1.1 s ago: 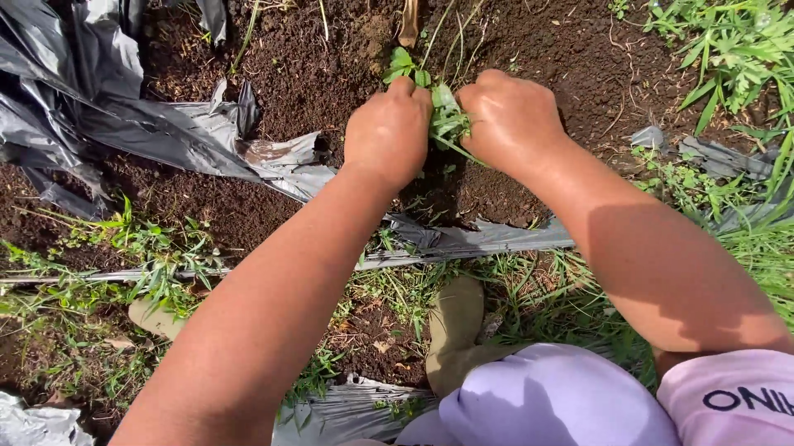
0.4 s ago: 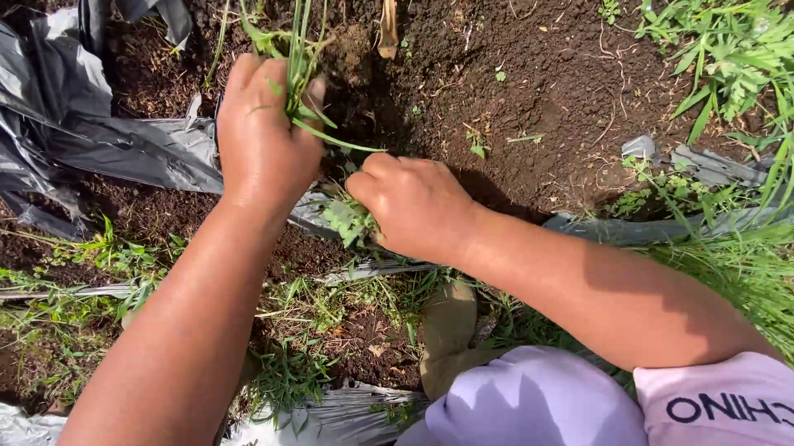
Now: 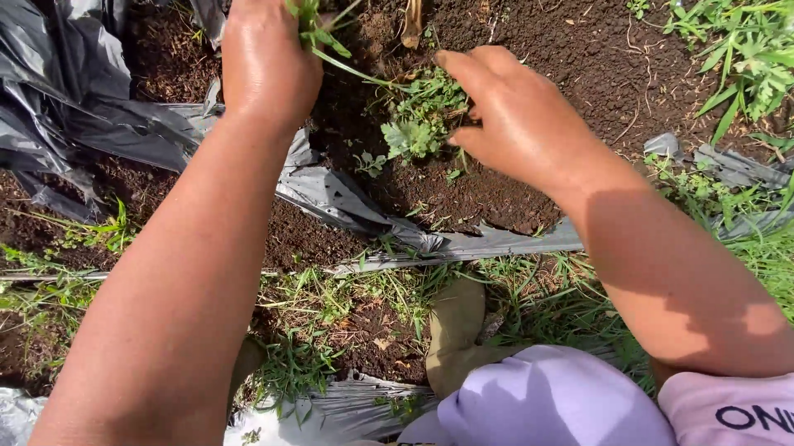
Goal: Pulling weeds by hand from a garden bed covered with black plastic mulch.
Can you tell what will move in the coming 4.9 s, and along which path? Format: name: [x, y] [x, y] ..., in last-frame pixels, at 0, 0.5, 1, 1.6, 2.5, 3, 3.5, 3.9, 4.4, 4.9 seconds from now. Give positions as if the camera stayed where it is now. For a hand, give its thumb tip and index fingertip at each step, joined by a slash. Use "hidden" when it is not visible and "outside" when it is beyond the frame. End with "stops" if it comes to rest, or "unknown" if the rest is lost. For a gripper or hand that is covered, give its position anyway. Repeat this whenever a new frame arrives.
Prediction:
bunch of long-stemmed green weeds: [316, 31] [473, 141] [297, 141] [112, 275] [40, 305] hidden hidden hidden hidden hidden
crumpled black plastic mulch sheet: [72, 105] [72, 105] [72, 105] [72, 105] [72, 105] [72, 105] [72, 105] [37, 64] [28, 55] outside
left hand: [292, 39]/[302, 18] [436, 139]/[469, 108] [291, 187]/[256, 131] [199, 260]/[124, 206] [82, 296]/[54, 288] [58, 119]/outside [330, 100]/[306, 67] [222, 34]/[177, 29] [177, 5]/[180, 32] [515, 21]/[498, 87]
right hand: [459, 134]/[441, 52] [505, 109]/[500, 60] [525, 105]/[527, 71] [468, 119]/[468, 83] [441, 143]/[438, 107] [457, 85]/[463, 53] [459, 87]/[463, 58] [458, 100]/[466, 59] [455, 95]/[461, 58] outside

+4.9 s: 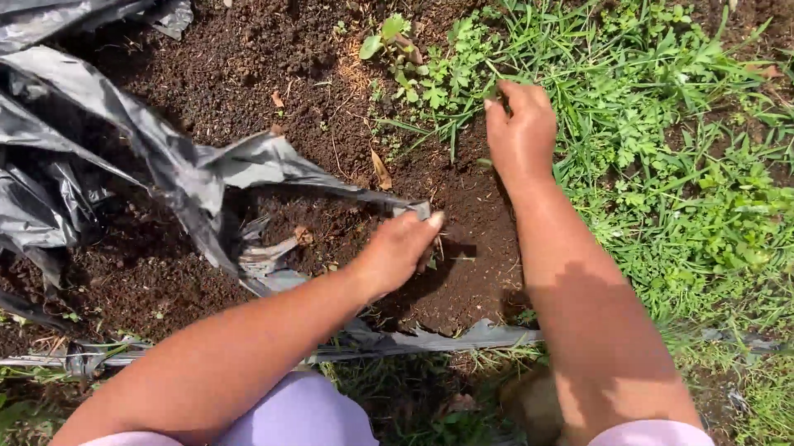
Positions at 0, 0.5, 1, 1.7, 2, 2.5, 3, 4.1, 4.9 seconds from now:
crumpled black plastic mulch sheet: [161, 161] [203, 144] stops
clump of leafy green weeds: [434, 68] [434, 68] [434, 68] [434, 68] [426, 61] [507, 49] [411, 90] [465, 42] [538, 131]
left hand: [441, 215]/[430, 249] [271, 303]/[258, 313] [411, 152]/[396, 154] [409, 150]/[391, 160] [410, 153]/[392, 160] [411, 153]/[390, 162] [410, 154]/[394, 151] [408, 153]/[384, 157] [402, 154]/[392, 151]
right hand: [491, 100]/[501, 82] [468, 78]/[486, 45] [499, 43]/[503, 41] [487, 58]/[489, 43] [447, 91]/[448, 35] [502, 63]/[498, 49] [436, 125]/[417, 77] [447, 48]/[442, 28] [540, 152]/[549, 130]

